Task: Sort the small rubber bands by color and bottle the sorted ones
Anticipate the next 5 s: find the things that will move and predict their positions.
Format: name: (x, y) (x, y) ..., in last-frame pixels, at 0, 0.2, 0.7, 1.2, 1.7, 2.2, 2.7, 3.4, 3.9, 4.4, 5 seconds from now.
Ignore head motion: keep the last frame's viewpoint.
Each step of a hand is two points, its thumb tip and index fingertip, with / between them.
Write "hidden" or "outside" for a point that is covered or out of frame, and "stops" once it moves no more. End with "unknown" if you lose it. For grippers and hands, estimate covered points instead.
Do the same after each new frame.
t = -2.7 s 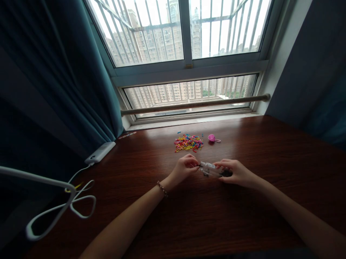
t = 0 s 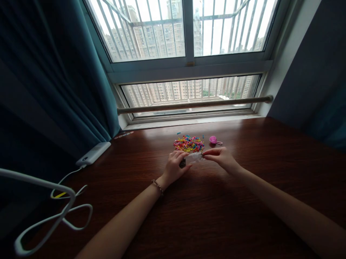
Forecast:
small clear plastic bottle: (191, 158) (191, 160) (194, 158) (221, 139) (222, 140) (228, 140) stops
blue rubber band: (178, 134) (178, 134) (178, 134) (178, 134) (178, 134) (178, 134) (178, 134) (178, 133) (183, 151) (189, 164) (189, 164)
left hand: (191, 165)/(190, 155) (192, 166)/(191, 156) (193, 163)/(195, 155) (197, 167)/(196, 153) (198, 168)/(198, 157) (194, 165)/(195, 158) (169, 147)/(170, 143) (178, 136)/(179, 135) (183, 151)/(182, 151) (178, 146)/(180, 144) (176, 148)/(181, 146)
right hand: (204, 157)/(203, 155) (204, 158)/(203, 157) (196, 173)/(195, 157) (216, 146)/(221, 140) (219, 148)/(223, 142) (224, 145)/(230, 139) (210, 149)/(206, 146) (193, 133)/(197, 138) (204, 132)/(202, 137) (198, 134)/(198, 139) (195, 141)/(194, 150)

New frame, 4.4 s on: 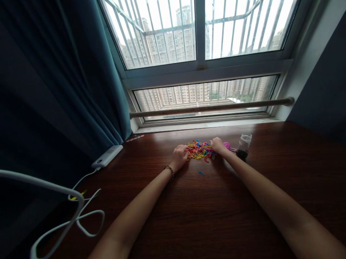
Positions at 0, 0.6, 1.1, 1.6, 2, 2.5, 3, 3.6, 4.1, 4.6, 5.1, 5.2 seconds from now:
right hand: (210, 139)/(210, 145) (208, 148)/(206, 157) (214, 144)/(211, 153) (215, 144)/(212, 153) (215, 144)/(213, 153) (215, 144)/(212, 153) (215, 144)/(212, 153) (214, 144)/(212, 153) (212, 147)/(210, 149) (209, 153)/(205, 153) (211, 152)/(209, 152) (211, 151)/(208, 150)

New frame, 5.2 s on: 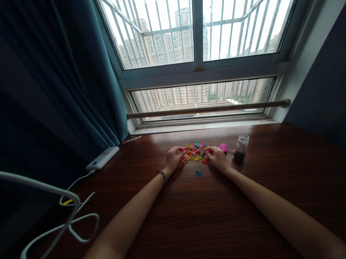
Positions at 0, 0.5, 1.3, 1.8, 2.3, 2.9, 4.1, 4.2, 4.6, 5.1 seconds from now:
bunch of blue rubber bands: hidden hidden (209, 152) (197, 168) (199, 183) stops
left hand: (185, 152)/(184, 151) (185, 152)/(184, 149) (182, 152)/(184, 149) (183, 151)/(183, 150) (184, 151)/(184, 150) (201, 168)/(201, 169) (191, 158)/(196, 155) (192, 158)/(196, 154) (191, 158)/(194, 152) (189, 157)/(191, 151)
right hand: (208, 153)/(206, 152) (209, 151)/(207, 152) (209, 150)/(207, 150) (196, 166)/(199, 169) (196, 168)/(197, 176) (212, 145)/(210, 152) (210, 153)/(208, 150) (209, 153)/(207, 150) (209, 155)/(205, 154) (209, 154)/(207, 154)

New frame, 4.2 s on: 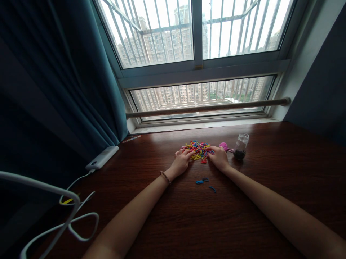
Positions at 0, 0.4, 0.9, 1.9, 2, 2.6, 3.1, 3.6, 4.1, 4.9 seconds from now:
left hand: (191, 157)/(196, 153) (191, 157)/(194, 151) (189, 156)/(191, 150) (185, 151)/(185, 151) (186, 152)/(185, 151) (199, 162)/(201, 162) (198, 161)/(199, 153) (188, 152)/(189, 152) (187, 152)/(187, 151) (185, 151)/(186, 151)
right hand: (209, 152)/(206, 149) (208, 154)/(205, 153) (208, 153)/(207, 153) (196, 170)/(194, 172) (196, 169)/(195, 173) (210, 154)/(204, 154) (208, 154)/(201, 154) (210, 153)/(204, 151) (209, 152)/(207, 152) (203, 153)/(203, 154)

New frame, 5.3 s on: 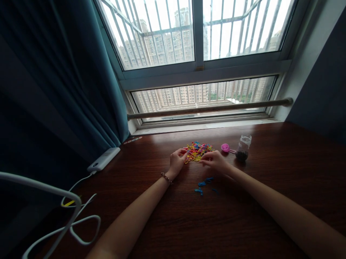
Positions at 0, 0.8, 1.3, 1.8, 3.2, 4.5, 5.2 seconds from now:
left hand: (188, 153)/(188, 153) (202, 162)/(204, 158) (205, 167)/(207, 159) (194, 158)/(197, 156) (204, 169)/(203, 171) (191, 143)/(191, 143) (205, 177)/(206, 178)
right hand: (201, 162)/(202, 163) (210, 153)/(205, 152) (212, 151)/(207, 150) (212, 152)/(209, 152) (210, 151)/(207, 150) (213, 151)/(208, 150) (212, 150)/(207, 147)

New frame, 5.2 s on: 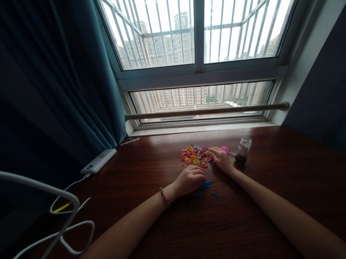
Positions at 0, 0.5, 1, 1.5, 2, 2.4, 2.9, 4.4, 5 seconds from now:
left hand: (205, 180)/(206, 181) (206, 183)/(207, 183) (205, 182)/(207, 181) (190, 159)/(193, 157) (200, 154)/(200, 149) (198, 153)/(200, 149) (190, 149)/(191, 146) (199, 168)/(200, 170) (193, 164)/(193, 161)
right hand: (212, 153)/(207, 150) (213, 151)/(208, 148) (213, 150)/(208, 149) (203, 163)/(201, 170) (207, 154)/(205, 148) (205, 155)/(203, 150) (209, 151)/(205, 149) (211, 173)/(206, 172) (214, 150)/(215, 157)

